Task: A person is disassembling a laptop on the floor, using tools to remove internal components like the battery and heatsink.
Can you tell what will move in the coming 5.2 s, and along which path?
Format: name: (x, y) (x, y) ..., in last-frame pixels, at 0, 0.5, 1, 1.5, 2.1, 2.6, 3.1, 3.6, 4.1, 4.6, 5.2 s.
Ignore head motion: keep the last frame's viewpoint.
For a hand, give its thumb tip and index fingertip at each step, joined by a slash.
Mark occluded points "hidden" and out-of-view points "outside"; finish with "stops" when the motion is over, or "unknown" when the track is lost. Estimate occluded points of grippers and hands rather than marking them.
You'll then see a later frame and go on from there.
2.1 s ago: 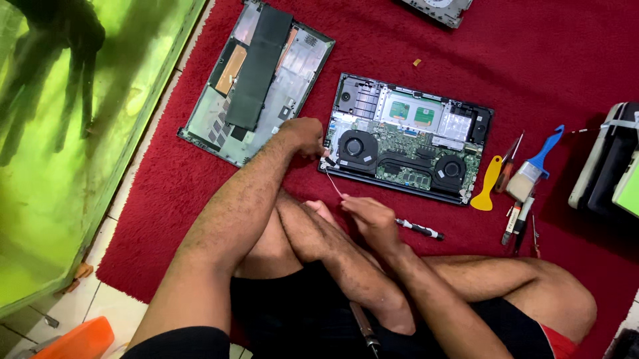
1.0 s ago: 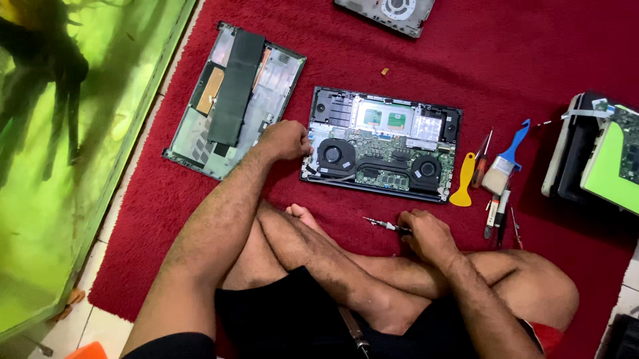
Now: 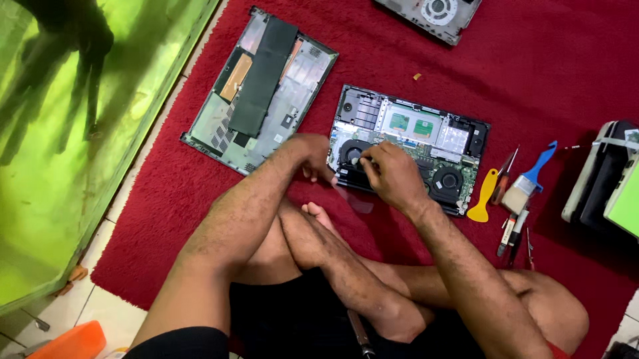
black and silver precision screwdriver: (359, 162) (351, 162) (348, 163) hidden hidden hidden (342, 157) (384, 139) (408, 145) (400, 145) hidden
left hand: (338, 185)/(319, 178) (326, 154)/(324, 150) (327, 146)/(322, 143) (324, 134)/(320, 135) (313, 125)/(318, 130) (334, 164)/(334, 159) (331, 163)/(333, 158) (337, 138)/(330, 147) (289, 100)/(285, 106) (279, 110)/(282, 115) (282, 114)/(282, 118)
right hand: (362, 160)/(363, 156) (353, 163)/(357, 162) (351, 165)/(358, 166) (342, 162)/(346, 166) (348, 164)/(334, 146) (343, 156)/(345, 151) (352, 161)/(347, 154) (388, 135)/(390, 132) (402, 140)/(402, 137) (396, 140)/(397, 139) (388, 144)/(388, 135)

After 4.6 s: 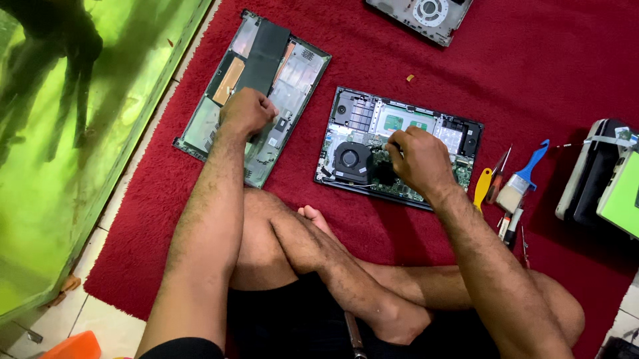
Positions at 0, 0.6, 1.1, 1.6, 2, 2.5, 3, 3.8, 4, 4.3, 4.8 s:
black and silver precision screwdriver: (393, 148) hidden hidden hidden hidden hidden (391, 142) (413, 124) (438, 126) (427, 140) (403, 144)
left hand: (272, 114)/(275, 119) (275, 118)/(276, 122) (283, 113)/(282, 116) (295, 114)/(295, 114) (293, 109)/(295, 107) (290, 89)/(294, 87) (346, 125)/(350, 120) (338, 121)/(342, 119) (286, 108)/(286, 108) (287, 112)/(289, 110) (309, 97)/(307, 99)
right hand: (390, 143)/(391, 141) (382, 147)/(381, 137) (378, 141)/(384, 136) (384, 140)/(383, 134) (388, 140)/(378, 139) (392, 145)/(383, 142) (392, 146)/(389, 143) (415, 121)/(423, 119) (427, 121)/(432, 122) (428, 119)/(418, 129) (393, 147)/(396, 145)

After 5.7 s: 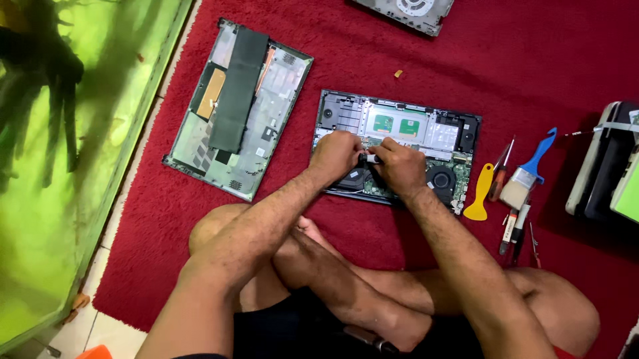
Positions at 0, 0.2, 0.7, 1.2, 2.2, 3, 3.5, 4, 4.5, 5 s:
black and silver precision screwdriver: (371, 158) (369, 155) (378, 148) (372, 152) (372, 153) (374, 143) (366, 144) (376, 143) (493, 185) (490, 173)
left hand: (360, 152)/(359, 153) (359, 152)/(361, 151) (356, 153)/(358, 154) (357, 152)/(358, 146) (357, 147)/(358, 147) (335, 134)/(336, 134) (325, 153)/(329, 152) (329, 148)/(329, 148) (331, 149)/(331, 150) (413, 189)/(416, 181)
right hand: (374, 162)/(371, 152) (369, 160)/(370, 152) (382, 157)/(375, 143) (376, 157)/(371, 147) (371, 160)/(371, 150) (372, 152)/(369, 139) (359, 152)/(360, 142) (364, 146)/(370, 139) (483, 186)/(495, 175) (484, 172)/(498, 166)

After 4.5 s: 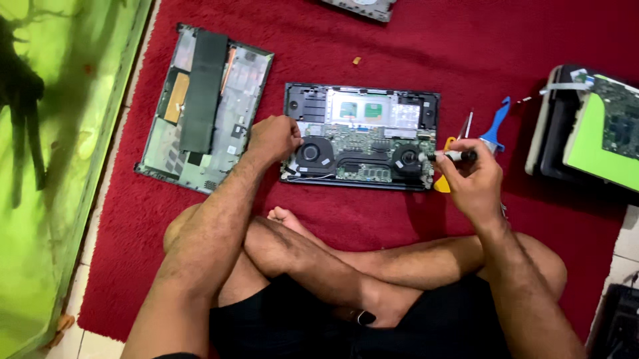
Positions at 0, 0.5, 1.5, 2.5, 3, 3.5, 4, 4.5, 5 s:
black and silver precision screwdriver: (449, 156) (445, 145) hidden hidden (432, 146) (457, 145) (482, 134) (464, 132) (463, 140)
left hand: (299, 141)/(299, 143) (374, 167)/(378, 160) (396, 202)/(396, 199) (380, 167)/(382, 165) (381, 160)/(385, 155) (390, 157)/(394, 159) (244, 98)/(246, 98) (240, 116)/(238, 115) (245, 118)/(243, 112)
right hand: (441, 157)/(450, 146) (441, 145)/(452, 138) (410, 148)/(410, 145) (415, 148)/(416, 140) (427, 149)/(427, 141) (460, 141)/(463, 138) (476, 121)/(478, 123) (485, 138)/(477, 132) (462, 163)/(465, 140)

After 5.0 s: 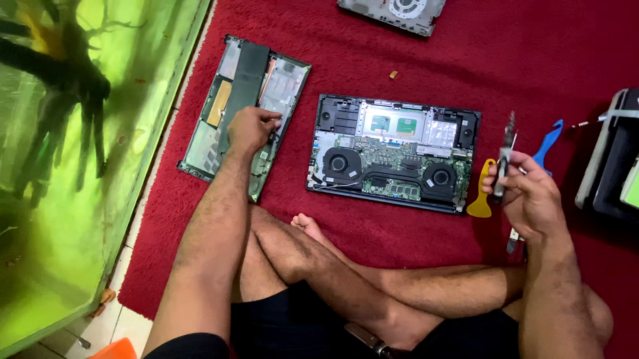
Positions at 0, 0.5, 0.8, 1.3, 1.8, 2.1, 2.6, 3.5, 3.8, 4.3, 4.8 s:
black and silver precision screwdriver: (504, 160) (468, 209) (448, 235) stops
metal tweezers: (511, 148) (511, 148) (511, 148) (506, 143) (510, 136) (493, 146) (486, 156) (483, 153) (470, 155) (472, 155) (469, 161)
left hand: (280, 122)/(279, 116) (295, 111)/(298, 95) (338, 123)/(343, 110) (464, 168)/(464, 161) (458, 155)/(456, 153) (459, 155)/(457, 152) (463, 157)/(454, 154) (456, 170)/(458, 166) (455, 170)/(457, 165) (453, 170)/(457, 165) (452, 163)/(453, 159)
right hand: (500, 184)/(505, 159) (491, 181)/(487, 177) (444, 210)/(441, 206) (492, 154)/(497, 155) (509, 161)/(507, 131) (490, 148)/(488, 145) (467, 164)/(466, 149) (471, 158)/(473, 151) (469, 162)/(463, 155) stops

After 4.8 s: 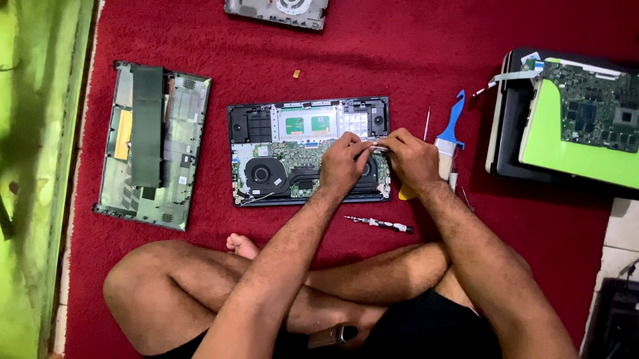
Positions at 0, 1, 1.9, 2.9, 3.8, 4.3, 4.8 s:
black and silver precision screwdriver: (379, 223) (379, 223) (379, 223) (379, 223) (388, 200) (404, 180) (395, 181)
metal tweezers: (379, 148) (384, 146) (403, 183) (413, 138) stops
left hand: (370, 150)/(371, 146) (360, 137)/(364, 127) (363, 159)/(366, 154) (368, 213)/(380, 206) (352, 178)/(368, 169) (356, 190)/(356, 182) (356, 188)/(356, 182)
right hand: (387, 149)/(381, 145) (384, 151)/(373, 137) (404, 192)/(405, 189) (398, 154)/(393, 143) (395, 205)/(393, 195) (402, 180)/(404, 174) (397, 183)/(396, 179)

